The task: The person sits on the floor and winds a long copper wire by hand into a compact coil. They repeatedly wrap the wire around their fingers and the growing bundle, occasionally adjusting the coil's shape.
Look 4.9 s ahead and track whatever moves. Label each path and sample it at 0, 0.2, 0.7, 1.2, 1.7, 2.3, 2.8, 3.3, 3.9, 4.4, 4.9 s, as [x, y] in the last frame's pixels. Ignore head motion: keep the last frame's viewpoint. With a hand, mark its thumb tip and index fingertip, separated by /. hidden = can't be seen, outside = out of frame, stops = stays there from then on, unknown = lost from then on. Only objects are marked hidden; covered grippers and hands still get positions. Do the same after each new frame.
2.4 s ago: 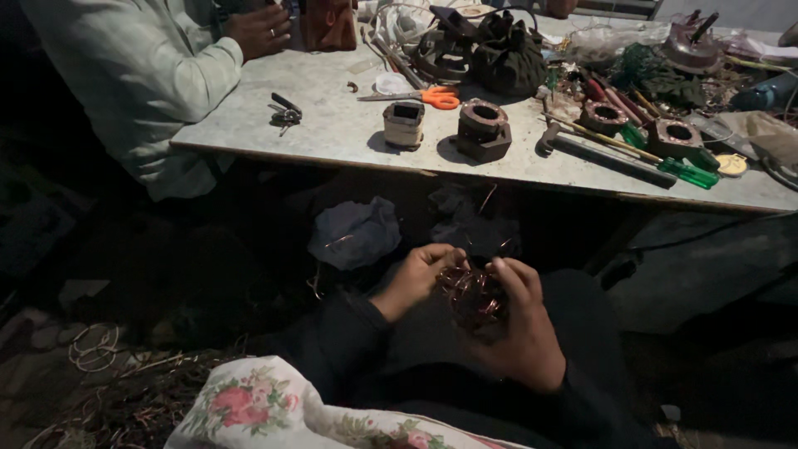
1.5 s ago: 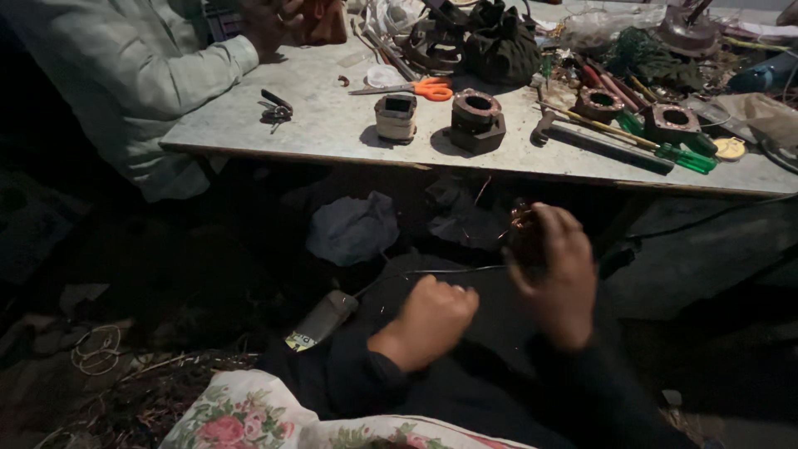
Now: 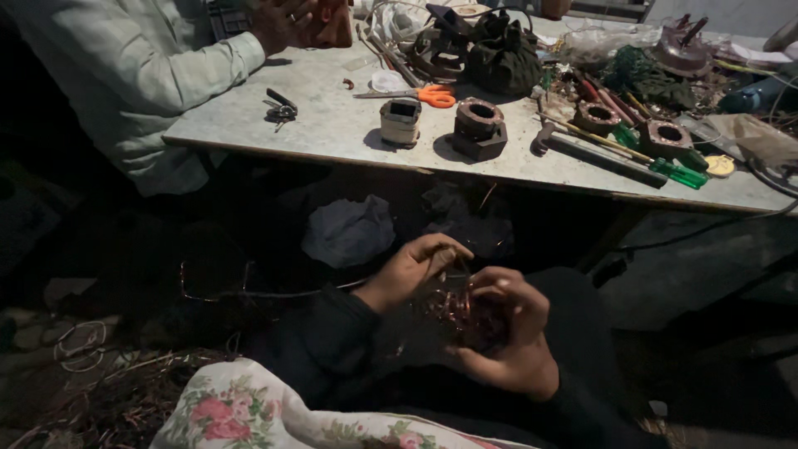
copper wire coil: [471, 312] [512, 285] [494, 278] [469, 266] [495, 282] [564, 244] [567, 233] [598, 237] [625, 255] [649, 272] [594, 242]
long grey cable: [318, 292] [318, 292] [318, 292] [318, 292] [318, 292] [318, 292] [334, 284] [347, 283] [338, 277] [342, 270] [347, 266]
left hand: [451, 255]/[465, 256] [481, 291]/[487, 276] [492, 344]/[488, 289] [471, 291]/[472, 261] [471, 293]/[481, 280] [257, 232]/[230, 209] [258, 267]/[260, 270] [265, 276]/[270, 289] [253, 220]/[269, 244] [268, 198]/[286, 236] [263, 202]/[285, 221]
right hand: [454, 349]/[504, 282] [490, 318]/[556, 254] [484, 282]/[510, 237] [462, 298]/[489, 244] [487, 321]/[492, 246] [573, 266]/[571, 210] [589, 235]/[574, 197] [597, 243]/[585, 196] [616, 257]/[606, 196] [629, 273]/[619, 198] [576, 276]/[595, 208]

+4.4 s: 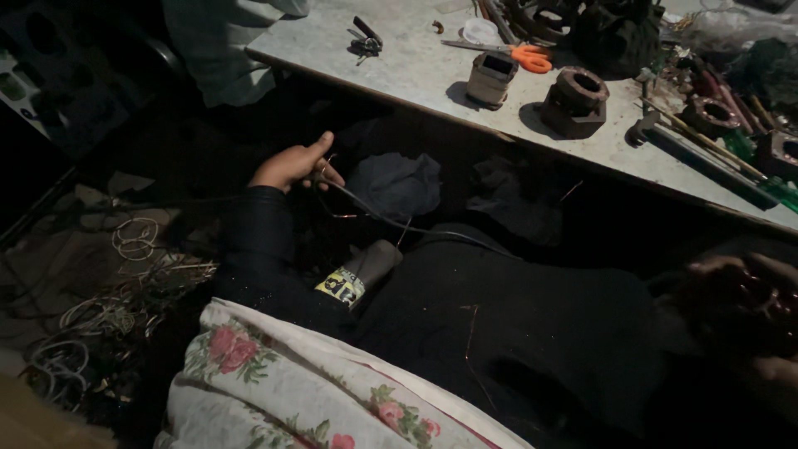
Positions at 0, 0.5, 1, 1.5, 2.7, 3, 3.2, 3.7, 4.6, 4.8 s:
copper wire coil: [746, 306] [677, 259] [670, 278] [575, 309] [659, 319] [761, 332] outside [674, 251] [575, 362] [650, 321]
long grey cable: [399, 224] [401, 222] [394, 232] [396, 223] [401, 261] stops
left hand: [330, 135]/[337, 178] [324, 139]/[340, 163] [327, 186]/[329, 200] [336, 175]/[337, 174] [419, 158]/[409, 112] [503, 276]/[519, 211] [492, 257]/[526, 226] [513, 279]/[535, 209] [480, 173]/[537, 139] [501, 215]/[566, 199]
right hand: [725, 302]/[730, 218] [644, 290]/[688, 223] [629, 306]/[692, 237] [547, 335]/[564, 273] [605, 347]/[690, 287] [714, 367]/outside [771, 343]/outside [607, 255]/[676, 211] [640, 435]/[538, 315] [674, 379]/[645, 269]

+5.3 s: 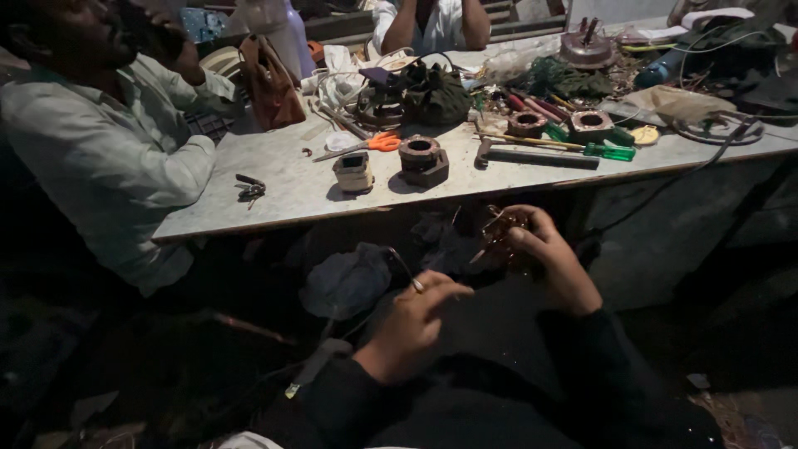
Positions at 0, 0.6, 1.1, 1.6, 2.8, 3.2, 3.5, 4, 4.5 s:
copper wire coil: [511, 239] [514, 230] [459, 259] [413, 335] [454, 306] [451, 301] [467, 289] [470, 257] [445, 311]
left hand: [429, 314]/[464, 285] [424, 280]/[407, 258] [448, 289]/[462, 286] [410, 268]/[409, 260] [403, 277]/[417, 276] [399, 276]/[414, 277] [435, 293]/[447, 287] [391, 276]/[395, 240] [433, 300]/[439, 279]
right hand: [514, 231]/[507, 208] [535, 214]/[516, 185] [452, 279]/[455, 237] [420, 320]/[398, 320] [432, 351]/[448, 271] [429, 339]/[464, 264] [442, 318]/[480, 248] [462, 282]/[481, 219] [452, 329]/[438, 285]

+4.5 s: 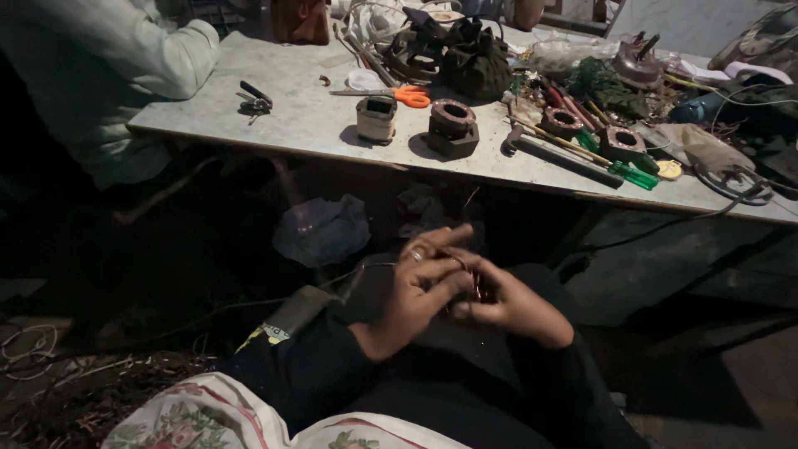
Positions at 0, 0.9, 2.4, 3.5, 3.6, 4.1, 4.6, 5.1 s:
copper wire coil: [464, 289] [447, 312] [444, 309] [462, 283] [463, 280] [469, 267] [475, 276] [475, 278]
left hand: [466, 276]/[475, 256] [456, 250]/[466, 237] [431, 244]/[425, 232] [457, 323]/[473, 304] [458, 332]/[479, 304] [468, 310]/[480, 255] [453, 307]/[474, 242] [439, 280]/[459, 216]
right hand: [461, 308]/[453, 261] [459, 332]/[430, 279] [449, 342]/[431, 278] [464, 308]/[505, 224] [470, 305]/[511, 220] [475, 291]/[509, 230] [507, 290]/[487, 216] [461, 314]/[495, 220]

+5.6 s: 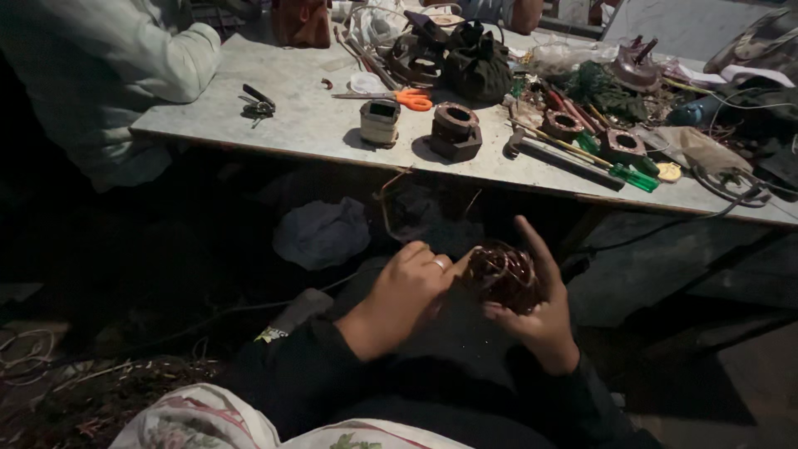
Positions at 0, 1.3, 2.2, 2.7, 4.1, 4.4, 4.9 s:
copper wire coil: [503, 279] [471, 248] [421, 347] [489, 315] [494, 264] [443, 286] [460, 271]
left hand: [442, 284]/[471, 250] [442, 294]/[461, 288] [432, 303]/[437, 292] [446, 279]/[464, 247] [493, 338]/[505, 331] [493, 353]/[475, 353] [494, 342]/[477, 317]
right hand: [486, 308]/[522, 220] [460, 267]/[479, 225] [450, 360]/[411, 327] [524, 325]/[475, 264] [527, 243]/[479, 247] [462, 272]/[435, 271] [487, 261]/[450, 258]

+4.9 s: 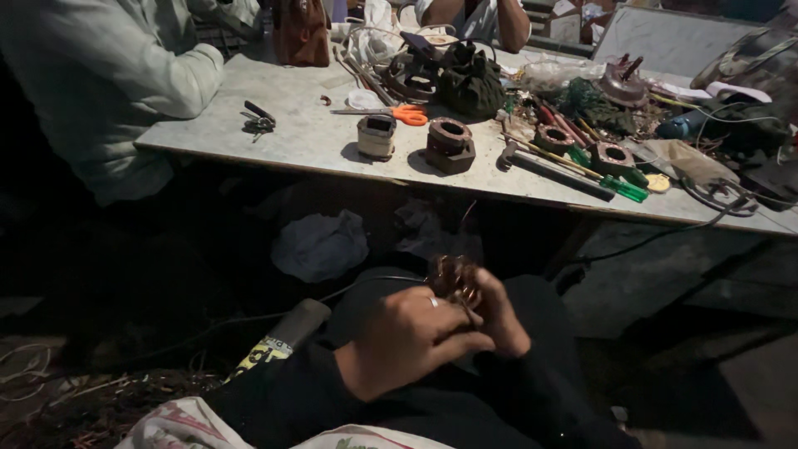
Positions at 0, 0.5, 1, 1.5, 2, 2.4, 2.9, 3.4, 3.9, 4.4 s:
copper wire coil: [454, 282] [468, 282] [480, 269] [432, 336] [425, 333] [425, 332] [427, 313] [439, 297] [447, 298] [457, 299]
left hand: [488, 350]/[471, 326] [489, 340]/[480, 260] [477, 319]/[474, 259] [455, 305]/[455, 296] [448, 284]/[445, 283] [446, 288]/[445, 293] [436, 273]/[440, 265] [437, 278]/[457, 277] [452, 294]/[470, 280] [468, 324]/[458, 257]
right hand: [481, 271]/[445, 269] [495, 260]/[456, 252] [504, 259]/[479, 242] [428, 325]/[416, 292] [461, 297]/[416, 300] [452, 317]/[415, 306] [456, 300]/[440, 275] [460, 301]/[452, 260] [461, 307]/[456, 265] [489, 280]/[466, 266]

